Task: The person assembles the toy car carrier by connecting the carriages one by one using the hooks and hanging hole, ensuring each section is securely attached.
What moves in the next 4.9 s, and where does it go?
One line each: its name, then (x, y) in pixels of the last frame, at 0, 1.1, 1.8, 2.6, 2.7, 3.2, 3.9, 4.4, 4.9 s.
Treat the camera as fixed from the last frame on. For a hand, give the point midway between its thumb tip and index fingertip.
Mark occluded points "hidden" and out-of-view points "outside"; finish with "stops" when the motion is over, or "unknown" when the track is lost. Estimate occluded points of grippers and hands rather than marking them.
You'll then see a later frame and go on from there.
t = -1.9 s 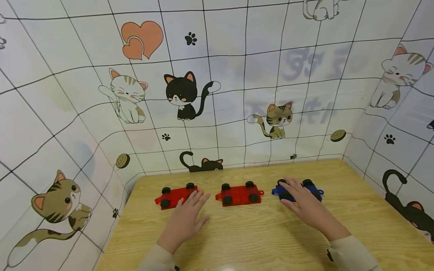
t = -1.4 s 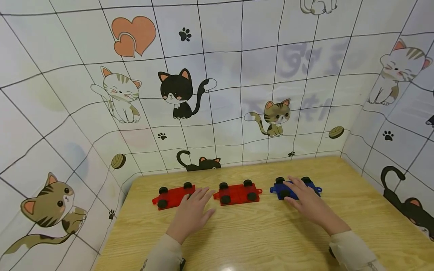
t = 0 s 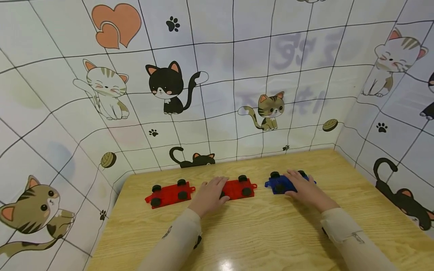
blue toy carriage: (290, 183) (289, 182) (289, 183) (289, 183) (289, 183) (290, 184) (288, 184) (285, 185) (280, 185)
right hand: (287, 183) (288, 184) (287, 185) (287, 185) (287, 185) (286, 186) (285, 187) (282, 187) (278, 188)

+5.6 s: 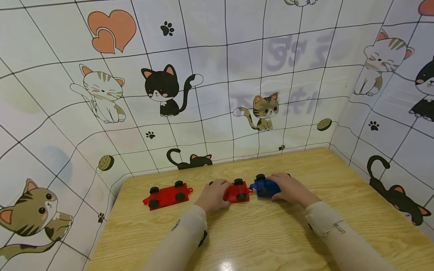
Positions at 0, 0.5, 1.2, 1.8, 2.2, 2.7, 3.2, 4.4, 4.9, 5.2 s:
left hand: (234, 194) (234, 194) (234, 195) (234, 196) (233, 196) (233, 196) (224, 197) (178, 189) (175, 192) (178, 195)

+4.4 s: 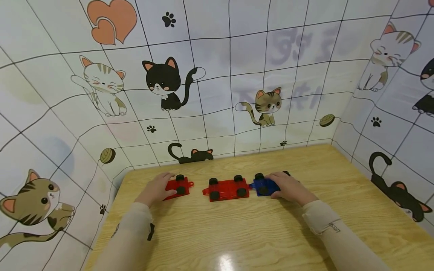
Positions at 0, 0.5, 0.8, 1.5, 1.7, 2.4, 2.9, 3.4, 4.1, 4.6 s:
red toy carriage: (169, 188) (169, 188) (169, 189) (168, 191) (169, 191) (174, 192) stops
left hand: (179, 183) (176, 186) (179, 188) (179, 189) (180, 189) (185, 191) stops

